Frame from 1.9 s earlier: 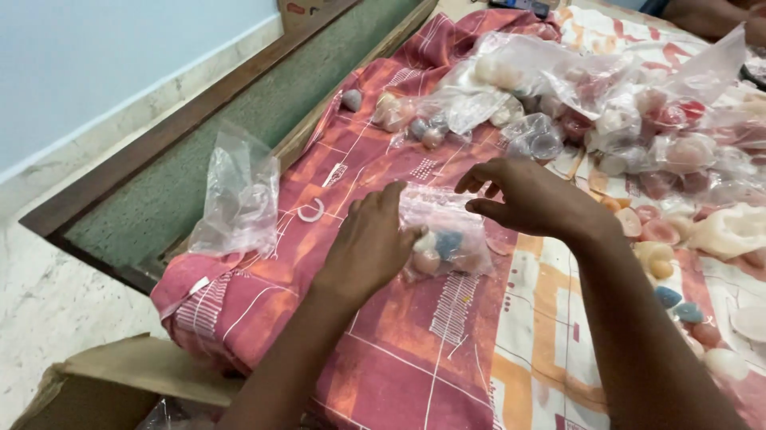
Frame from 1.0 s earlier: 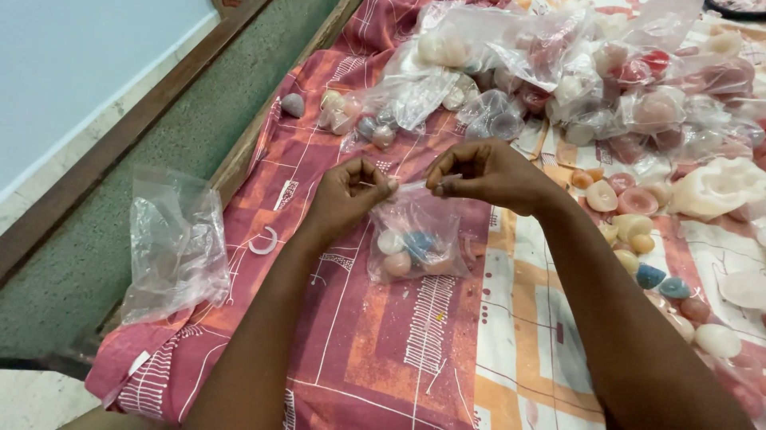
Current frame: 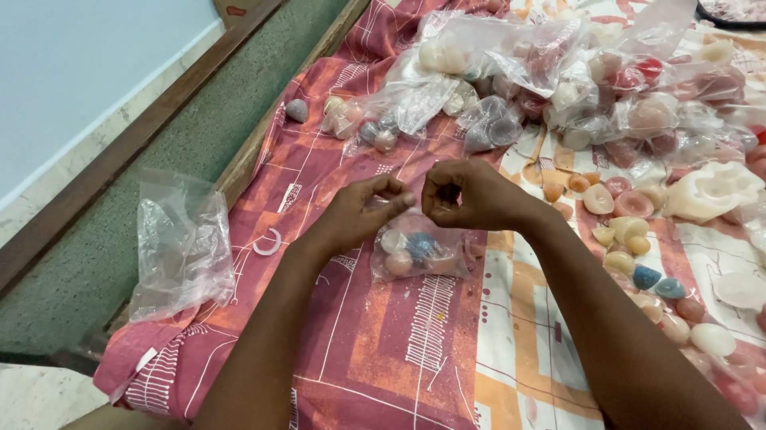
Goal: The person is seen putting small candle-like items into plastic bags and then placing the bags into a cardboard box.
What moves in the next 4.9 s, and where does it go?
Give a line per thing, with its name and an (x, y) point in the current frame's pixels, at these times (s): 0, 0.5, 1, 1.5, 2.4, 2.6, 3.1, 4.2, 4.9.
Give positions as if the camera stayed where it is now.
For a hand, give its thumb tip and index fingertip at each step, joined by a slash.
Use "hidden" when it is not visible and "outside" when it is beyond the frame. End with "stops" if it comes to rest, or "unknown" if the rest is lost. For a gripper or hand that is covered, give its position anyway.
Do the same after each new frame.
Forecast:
clear bag of blue, white and pink candles: (418, 246) (419, 241) (419, 243) (307, 427) hidden hidden hidden hidden hidden
clear bag with beige and small white candles: (647, 115) (647, 115) (647, 115) hidden hidden hidden hidden (636, 116) (530, 203)
left hand: (415, 211)/(408, 198) (392, 209)/(399, 197) (406, 218)/(394, 204) outside/(275, 411) outside (239, 405)/(236, 372) (482, 187)/(489, 148) (459, 200)/(466, 184) (492, 219)/(493, 173)
right hand: (434, 216)/(437, 207) (429, 210)/(430, 197) (431, 222)/(426, 212) (351, 373)/(334, 356) outside (254, 408)/(246, 407) (534, 134)/(546, 100) (599, 147)/(614, 113) (525, 181)/(510, 189)

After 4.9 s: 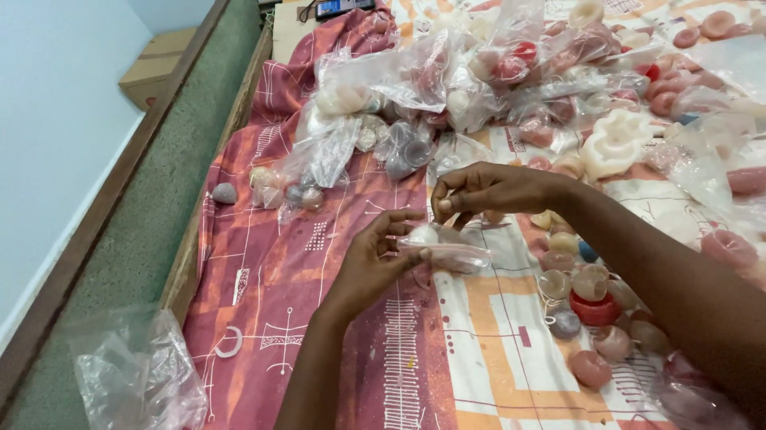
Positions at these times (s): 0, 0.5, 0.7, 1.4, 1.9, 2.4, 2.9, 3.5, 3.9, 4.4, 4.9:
clear bag with beige and small white candles: (443, 247) (441, 249) (444, 241) (444, 246) (436, 240) (434, 235) (443, 229) (441, 229) (434, 230) (423, 206) (411, 217)
left hand: (427, 258)/(415, 208) (419, 242)/(410, 216) (420, 259)/(402, 208) (426, 258)/(415, 211) (395, 255)/(396, 229) (424, 219)/(411, 210) (413, 224)/(402, 206) (423, 228)/(410, 208) (419, 234)/(414, 207) (395, 217)/(394, 212) (387, 227)/(364, 198)
right hand: (445, 209)/(438, 219) (459, 236)/(451, 237) (453, 234)/(439, 221) (449, 213)/(444, 193) (465, 207)/(453, 201) (453, 229)/(452, 215) (460, 218)/(453, 197) (464, 222)/(462, 209) (467, 241)/(430, 206) (462, 232)/(442, 205) (457, 226)/(430, 202)

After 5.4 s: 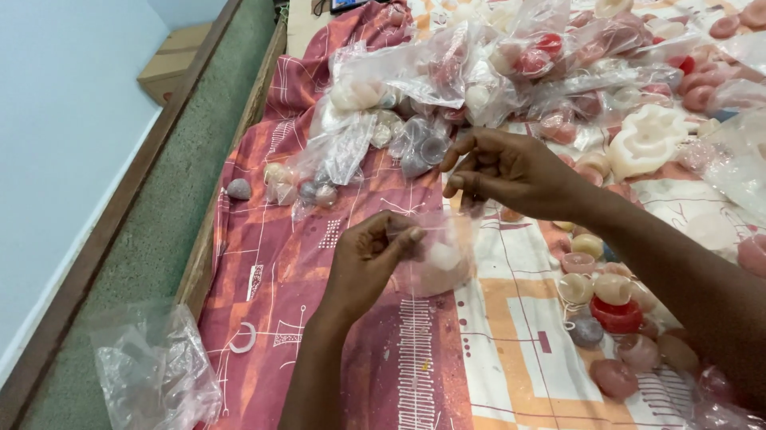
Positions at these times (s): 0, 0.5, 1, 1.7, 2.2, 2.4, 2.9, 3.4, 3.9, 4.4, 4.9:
clear bag with beige and small white candles: (431, 257) (421, 263) (344, 309) (274, 321) (411, 382) stops
clear bag of white candles: (481, 153) (481, 153) (481, 153) (479, 161) (483, 184) (482, 226) (463, 272) (448, 265) (454, 271) stops
left hand: (415, 237)/(422, 232) (390, 240)/(394, 229) (341, 247)/(350, 248) (225, 296)/(225, 287) (412, 305)/(426, 274) (414, 310)/(419, 285) (432, 246)/(426, 238) (419, 233)/(405, 204) (437, 236)/(431, 219) (444, 242)/(444, 222) (439, 236)/(439, 224)
right hand: (459, 188)/(443, 175) (446, 217)/(428, 219) (470, 168)/(461, 152) (476, 162)/(480, 126) (482, 150)/(477, 147) (463, 180)/(447, 183) (464, 267)/(429, 217) (458, 218)/(443, 218) (455, 237)/(446, 225) (461, 238)/(442, 217) (464, 226)/(445, 215)

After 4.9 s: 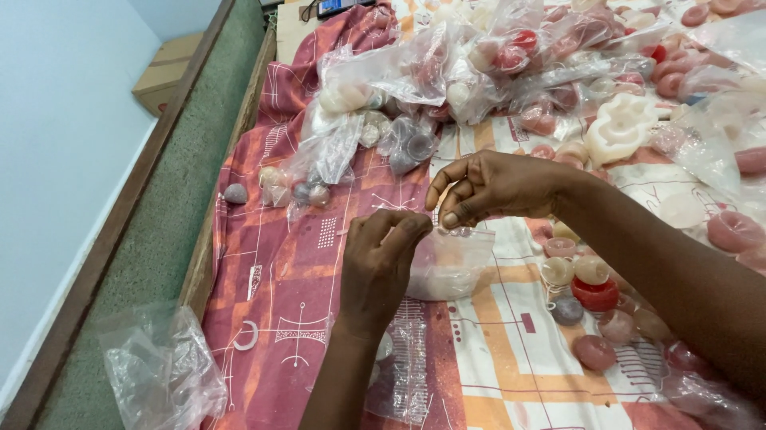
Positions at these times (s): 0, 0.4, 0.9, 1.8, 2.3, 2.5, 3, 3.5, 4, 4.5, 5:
clear bag of white candles: (445, 265) (447, 267) (440, 258) (431, 244) (378, 270) (320, 317) stops
clear bag of grey candles: (408, 145) (408, 145) (408, 145) (408, 145) (408, 145) (408, 145) (402, 147) (385, 203) (414, 226) (381, 234) (381, 264)
left hand: (425, 230)/(424, 218) (434, 233)/(432, 212) (409, 223)/(409, 210) (403, 228)/(393, 219) (351, 271)/(363, 278) (396, 359)/(402, 321) (416, 252)/(418, 247) (379, 214)/(360, 195) (386, 221)/(385, 215) (343, 219)/(351, 214) (402, 260)/(395, 251)
right hand: (450, 220)/(432, 209) (452, 226)/(430, 210) (446, 217)/(420, 200) (444, 169)/(431, 201) (426, 250)/(402, 243) (431, 222)/(418, 210) (400, 177)/(393, 130) (402, 233)/(399, 214) (425, 206)/(415, 207) (414, 227)/(402, 224) (516, 125)/(538, 65)

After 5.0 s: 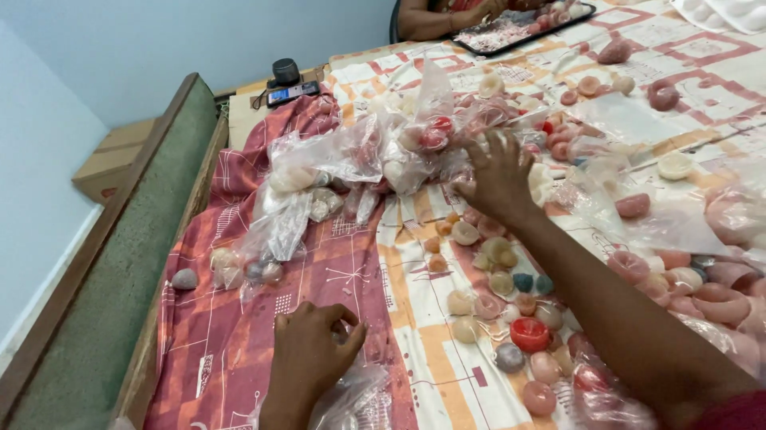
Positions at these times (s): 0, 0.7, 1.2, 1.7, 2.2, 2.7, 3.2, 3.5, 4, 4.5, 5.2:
clear bag of grey candles: (337, 337) (336, 385) stops
clear bag of red and peach candles: hidden hidden (470, 175) (386, 281) (382, 279) (362, 289) (341, 299) (337, 292) (356, 305) (380, 325) (375, 314)
clear bag of pink candles: hidden hidden hidden (425, 289) (435, 349) stops
clear bag of small red and white candles: hidden hidden hidden hidden hidden (411, 268) (424, 269) (438, 283) (435, 276) hidden hidden
left hand: (362, 327)/(355, 319) (351, 327)/(353, 309) (350, 323)/(352, 309) (378, 332)/(349, 270) (357, 319)/(357, 302) (332, 294)/(329, 292) (307, 289)/(304, 293) (310, 290)/(302, 287) (324, 288)/(326, 284) (364, 305)/(340, 262) (331, 293)/(351, 297)
right hand: (452, 191)/(461, 142) (458, 195)/(462, 163) (447, 206)/(448, 167) (403, 261)/(390, 262) (402, 260)/(396, 244) (408, 266)/(399, 261) (420, 217)/(400, 232) (412, 237)/(398, 245) (419, 246)/(402, 217) (376, 320)/(359, 294) (400, 290)/(381, 250)

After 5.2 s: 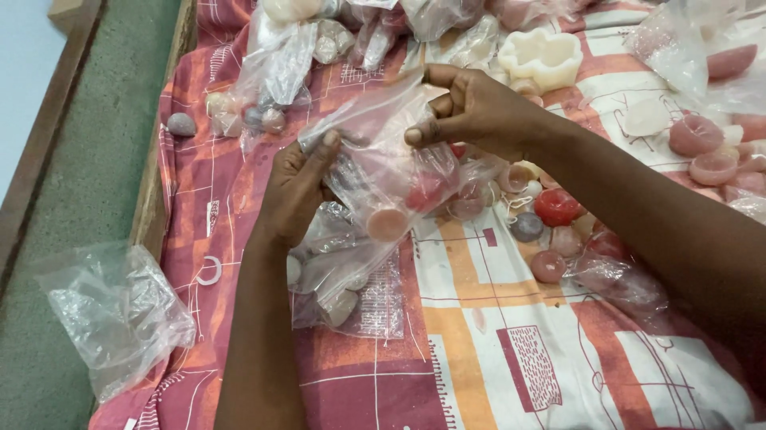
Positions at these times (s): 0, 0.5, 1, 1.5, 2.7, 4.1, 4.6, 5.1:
clear bag of red and peach candles: (383, 167) (387, 157) (396, 169) (394, 175) (258, 240) (225, 373) stops
left hand: (334, 138)/(357, 147) (321, 130)/(330, 120) (331, 156)/(328, 148) (357, 169)/(341, 137) (234, 196)/(215, 183) (360, 264)/(340, 213) (343, 176)/(339, 152) (345, 181)/(340, 161)
right hand: (414, 141)/(396, 95) (416, 104)/(403, 83) (426, 116)/(417, 116) (410, 123)/(397, 104) (266, 196)/(270, 183) (371, 240)/(337, 214) (361, 179)/(346, 144) (359, 172)/(346, 148)

